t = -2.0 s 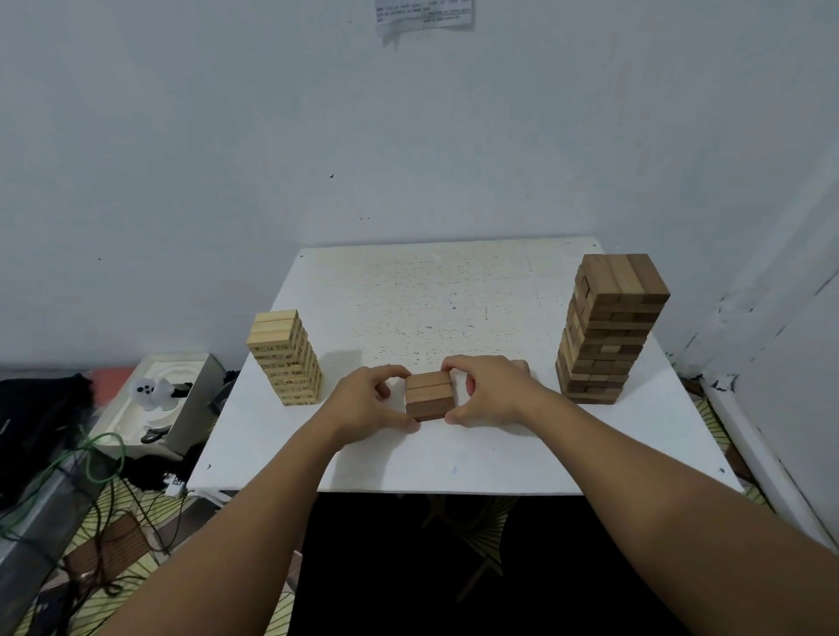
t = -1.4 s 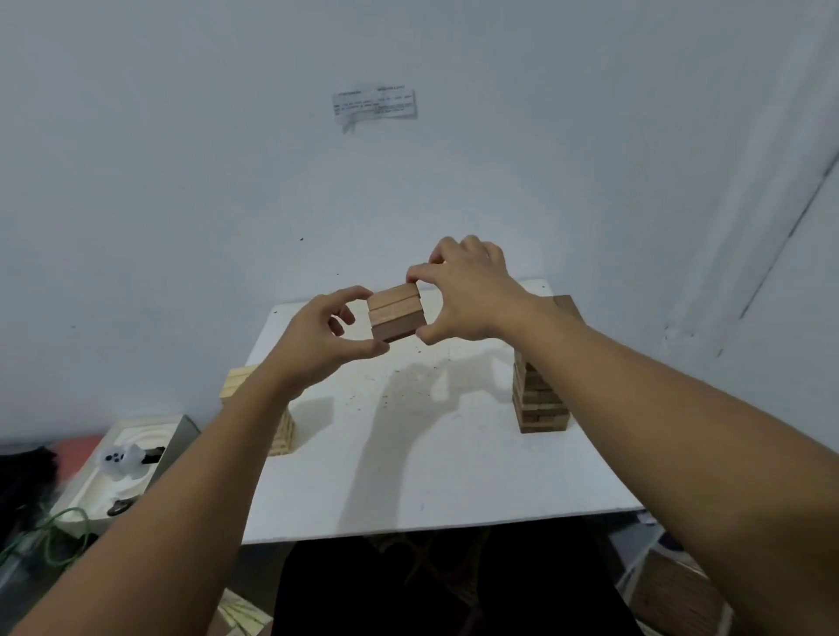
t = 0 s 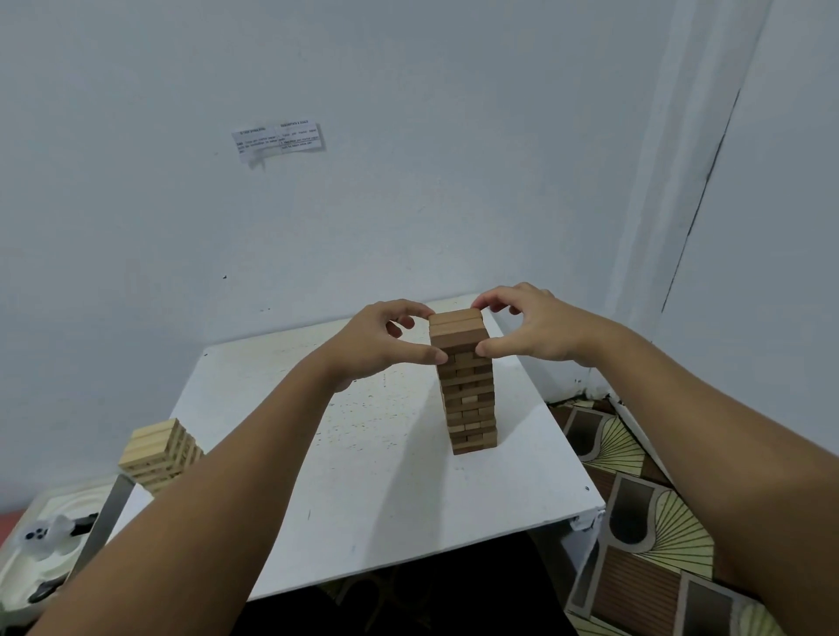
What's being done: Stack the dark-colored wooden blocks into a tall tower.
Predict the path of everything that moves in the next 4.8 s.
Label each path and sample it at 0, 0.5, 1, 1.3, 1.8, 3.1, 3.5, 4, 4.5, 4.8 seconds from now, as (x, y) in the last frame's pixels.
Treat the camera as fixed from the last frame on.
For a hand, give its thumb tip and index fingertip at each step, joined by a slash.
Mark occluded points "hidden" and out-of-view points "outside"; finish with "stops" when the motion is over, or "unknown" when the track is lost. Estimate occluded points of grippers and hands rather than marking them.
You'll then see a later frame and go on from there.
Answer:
left hand: (445, 348)/(435, 312) (436, 351)/(425, 313) (426, 334)/(422, 336) (423, 318)/(429, 312) (429, 321)/(431, 314) (430, 348)/(421, 319) (436, 357)/(418, 348) (414, 335)/(407, 334) (398, 292)/(433, 310) (405, 299)/(460, 315)
right hand: (477, 344)/(471, 306) (479, 327)/(477, 298) (483, 320)/(475, 298) (478, 341)/(473, 301) (477, 347)/(470, 304) (474, 347)/(472, 302) (482, 347)/(487, 326) (488, 330)/(493, 323) (493, 295)/(472, 294) (492, 297)/(469, 296)

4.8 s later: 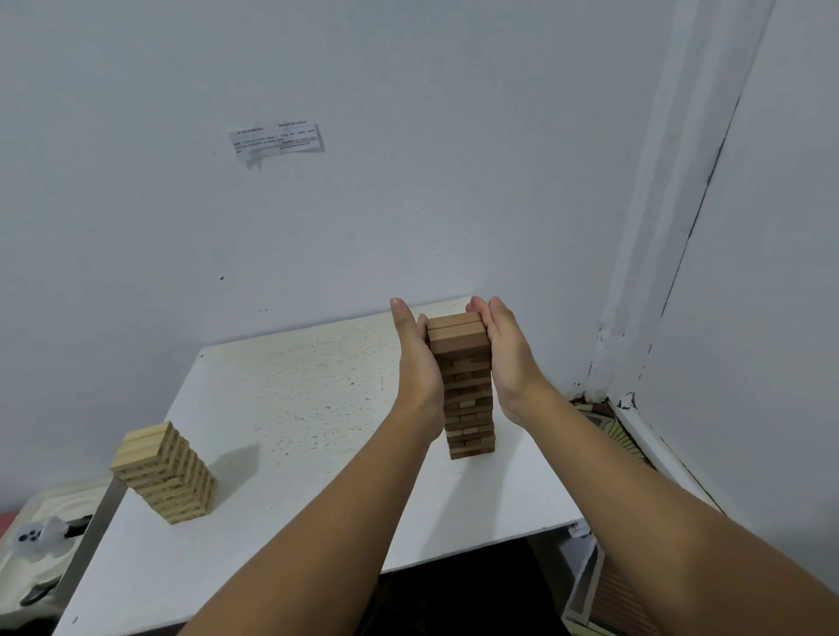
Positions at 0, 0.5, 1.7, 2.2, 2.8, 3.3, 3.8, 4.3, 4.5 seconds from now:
left hand: (403, 302)/(458, 318) (407, 303)/(466, 324) (395, 293)/(433, 301) (377, 300)/(417, 307) (410, 419)/(410, 397) (464, 463)/(438, 410) (470, 458)/(446, 412) stops
right hand: (491, 300)/(467, 299) (491, 301)/(464, 303) (493, 310)/(464, 317) (495, 305)/(477, 300) (521, 364)/(501, 355) (490, 460)/(489, 395) (483, 454)/(478, 396) stops

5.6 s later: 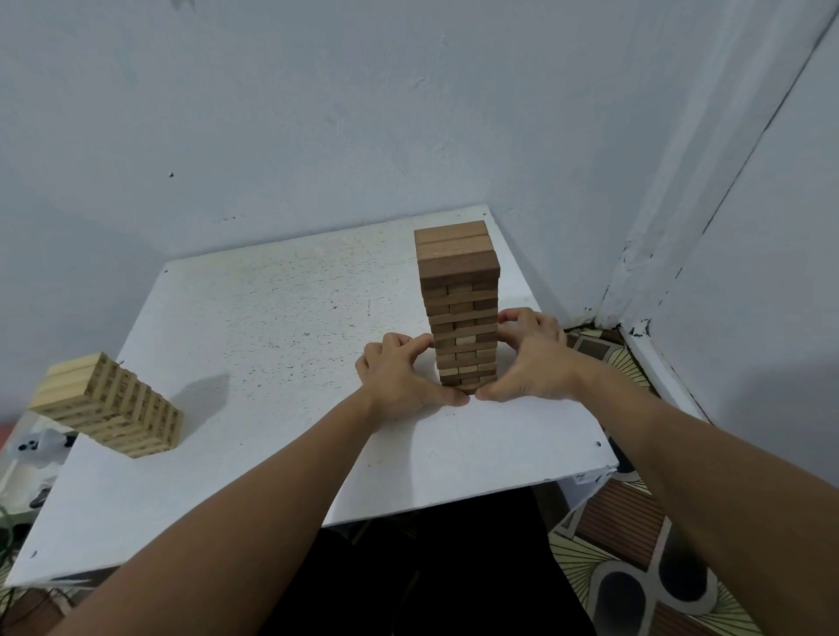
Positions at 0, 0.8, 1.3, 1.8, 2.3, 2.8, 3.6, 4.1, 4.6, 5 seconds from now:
row of three dark wooden blocks: (456, 249) (449, 242) (425, 225) (393, 201) (373, 183) (371, 175) stops
tall dark wooden block tower: (463, 324) (455, 316) (435, 296) (407, 269) (388, 250) (387, 243) stops
left hand: (469, 392)/(445, 347) (464, 383)/(443, 337) (448, 364)/(429, 324) (423, 335)/(406, 300) (405, 313)/(389, 280) (399, 318)/(379, 266) (298, 158)/(365, 173) (299, 160)/(372, 176) (301, 158)/(381, 172) (292, 157)/(363, 174)
right hand: (480, 395)/(473, 343) (472, 385)/(468, 332) (454, 365)/(448, 322) (428, 337)/(424, 296) (411, 315)/(410, 275) (409, 314)/(411, 257) (425, 174)/(396, 181) (417, 176)/(381, 181) (417, 176)/(372, 182) (417, 175)/(397, 177)

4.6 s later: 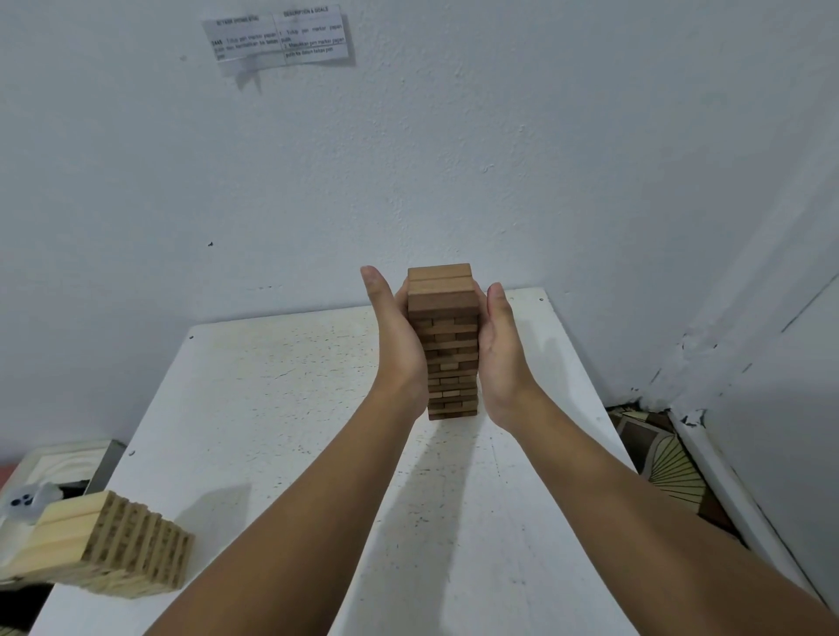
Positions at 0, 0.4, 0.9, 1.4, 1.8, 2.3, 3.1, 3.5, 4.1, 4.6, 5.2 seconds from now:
small light wooden block tower: (105, 545) (105, 545) (105, 545) (105, 545) (105, 545) (105, 545) (105, 545) (108, 549) (120, 541) (111, 547) (150, 515)
left hand: (366, 269)/(450, 277) (356, 269)/(427, 276) (319, 308)/(370, 306) (373, 499)/(375, 469) outside/(293, 580) outside (131, 625)/(144, 529) (145, 608)/(137, 543) (134, 606)/(154, 535) (127, 610)/(147, 546) (187, 563)/(195, 500)
right hand: (494, 289)/(438, 288) (495, 288)/(464, 278) (538, 309)/(508, 292) (475, 482)/(450, 451) (315, 600)/(331, 510) (190, 625)/(214, 519) (149, 604)/(173, 524) (140, 604)/(164, 542) (142, 597)/(175, 523) (138, 598)/(174, 524) (168, 573)/(185, 528)

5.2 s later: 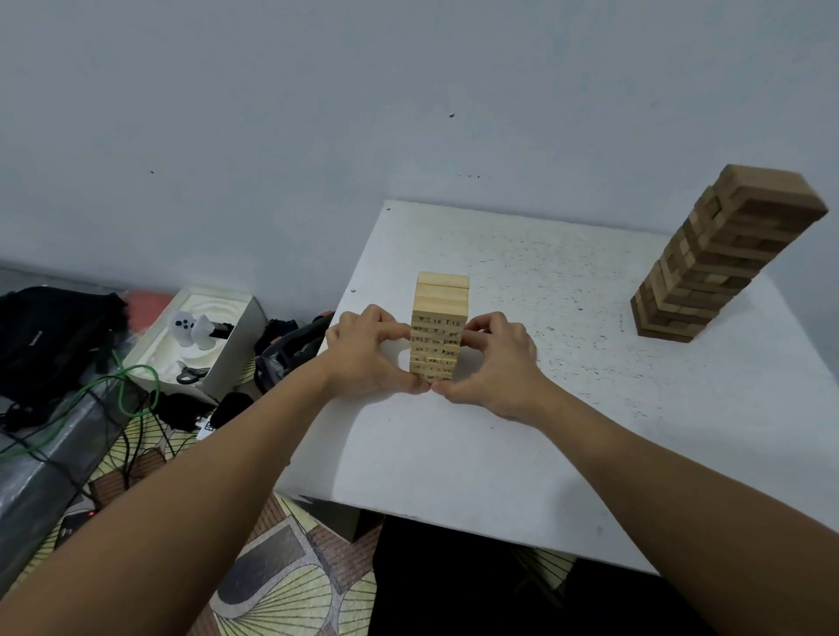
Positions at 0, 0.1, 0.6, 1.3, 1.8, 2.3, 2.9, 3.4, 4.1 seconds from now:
small light wooden block tower: (438, 328) (456, 320) (522, 283) (528, 248) stops
left hand: (433, 384)/(427, 339) (447, 375)/(441, 332) (505, 334)/(491, 293) (512, 301)/(504, 267) (510, 302)/(503, 269) (487, 298)/(478, 243) (483, 163)/(499, 189) (504, 160)/(519, 191) (508, 163)/(522, 194)
right hand: (428, 384)/(453, 350) (442, 376)/(470, 340) (503, 335)/(534, 302) (514, 297)/(534, 263) (509, 299)/(524, 265) (524, 313)/(544, 250) (601, 194)/(566, 198) (587, 191)/(534, 212) (582, 191)/(535, 208)

